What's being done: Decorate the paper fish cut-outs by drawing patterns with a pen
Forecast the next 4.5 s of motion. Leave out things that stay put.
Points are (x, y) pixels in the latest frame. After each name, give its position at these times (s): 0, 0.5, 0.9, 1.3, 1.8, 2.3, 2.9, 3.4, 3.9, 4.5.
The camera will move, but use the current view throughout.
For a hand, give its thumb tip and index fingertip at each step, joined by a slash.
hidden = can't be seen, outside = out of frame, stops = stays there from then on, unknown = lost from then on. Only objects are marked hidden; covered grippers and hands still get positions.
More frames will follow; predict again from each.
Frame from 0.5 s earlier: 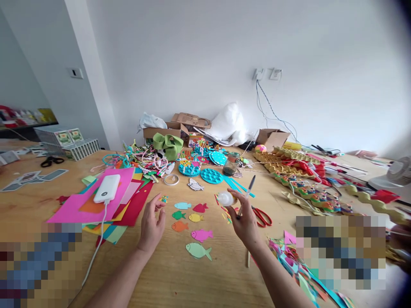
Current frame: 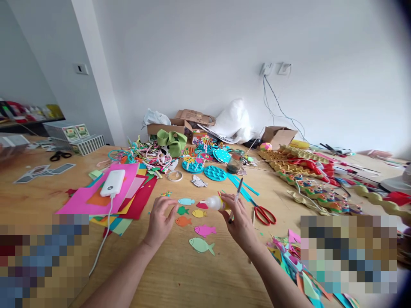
gray pen: (236, 198) (223, 208) (222, 209) (220, 209) (221, 210) (221, 210) (221, 211) (222, 211) (221, 211) (227, 203)
small glue bottle with yellow label: (216, 203) (205, 213) (204, 215) (203, 216) (203, 215) (203, 217) (204, 217) (204, 217) (204, 217) (211, 210)
left hand: (176, 205)/(178, 203) (187, 212)/(187, 214) (187, 213)/(187, 217) (185, 213)/(185, 217) (186, 213)/(186, 216) (185, 214)/(185, 218) (185, 216)/(184, 219) (185, 216)/(187, 219) (187, 217)/(185, 219) (181, 208)/(180, 211)
right hand: (224, 209)/(220, 198) (213, 219)/(208, 210) (214, 221)/(207, 211) (215, 221)/(206, 213) (213, 221)/(207, 213) (215, 222)/(208, 214) (214, 223)/(207, 213) (215, 223)/(208, 213) (216, 223)/(207, 212) (219, 216)/(215, 207)

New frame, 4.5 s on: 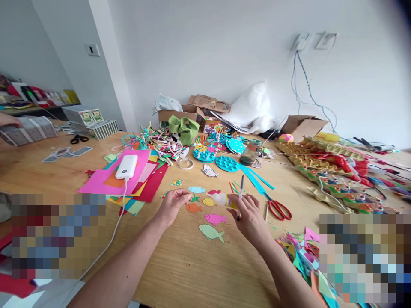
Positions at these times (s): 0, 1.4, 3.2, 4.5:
gray pen: (240, 195) (224, 173) outside (232, 240)
small glue bottle with yellow label: (223, 200) (236, 174) stops
left hand: (193, 196)/(192, 199) (195, 196)/(194, 200) (189, 195)/(195, 189) (203, 238)/(209, 245)
right hand: (231, 206)/(228, 197) (214, 181)/(212, 174) outside (229, 245)/(220, 246)

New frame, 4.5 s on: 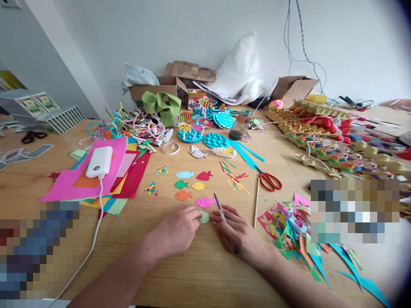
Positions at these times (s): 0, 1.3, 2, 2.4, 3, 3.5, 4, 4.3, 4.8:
gray pen: (225, 222) (226, 223) (224, 209) (226, 217) (226, 213) (244, 208) (225, 206) (220, 210) (222, 206)
light green paper fish: (204, 217) (204, 217) (204, 214) (203, 212) (203, 207) stops
left hand: (194, 226)/(202, 230) (194, 223)/(197, 229) (193, 225)/(200, 227) (194, 221)/(202, 220) (196, 220)/(203, 214) (182, 206)/(197, 201) (194, 220)/(198, 220) (196, 224)/(201, 221) (197, 223)/(201, 219)
right hand: (222, 228)/(212, 231) (223, 229)/(212, 228) (229, 220)/(210, 204) (226, 224)/(210, 215) (228, 222)/(213, 216) (236, 212)/(225, 204) (221, 209)/(209, 204) (217, 213)/(207, 209) (219, 211)/(208, 203)

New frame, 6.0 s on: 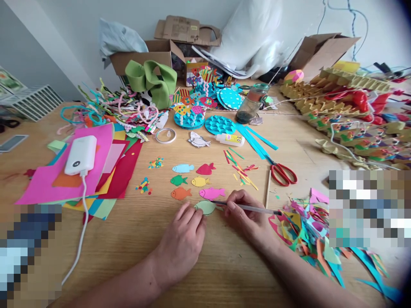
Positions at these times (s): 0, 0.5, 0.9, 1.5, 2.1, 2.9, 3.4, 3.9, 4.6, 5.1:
gray pen: (247, 208) (240, 213) (237, 210) (247, 205) (233, 210) (235, 208) (235, 203) (236, 205) (233, 205) (249, 194)
left hand: (200, 227)/(207, 219) (201, 228)/(207, 221) (199, 227)/(205, 219) (201, 227)/(208, 215) (202, 229)/(209, 217) (208, 233)/(212, 216) (210, 232)/(213, 215) (208, 230)/(210, 217) (206, 230)/(206, 222) (202, 231)/(203, 227)
right hand: (230, 202)/(229, 206) (224, 208)/(222, 208) (220, 207)/(218, 206) (229, 200)/(228, 200) (220, 208)/(217, 207) (221, 205)/(219, 203) (221, 201)/(219, 201) (221, 204)/(217, 202) (220, 204)/(217, 202) (234, 192)/(231, 191)

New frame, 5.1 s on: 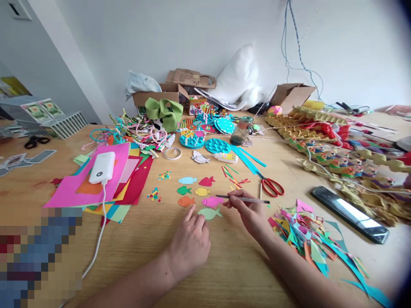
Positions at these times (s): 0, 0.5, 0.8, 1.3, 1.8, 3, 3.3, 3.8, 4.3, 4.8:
gray pen: (243, 198) (241, 193) (232, 205) (231, 204) (233, 206) (240, 200) (239, 191) (243, 203) (237, 206) (225, 204)
left hand: (206, 235)/(206, 232) (206, 235)/(207, 232) (207, 235)/(209, 227) (206, 236)/(208, 229) (205, 235)/(208, 229) (205, 234)/(209, 224) stops
right hand: (230, 197)/(229, 197) (228, 188)/(227, 190) (219, 201)/(217, 201) (217, 200)/(218, 207) (219, 201)/(220, 209) (224, 195)/(225, 193) (224, 191)/(227, 191) (231, 195)/(224, 192) (225, 201)/(214, 194) (212, 204)/(211, 207)

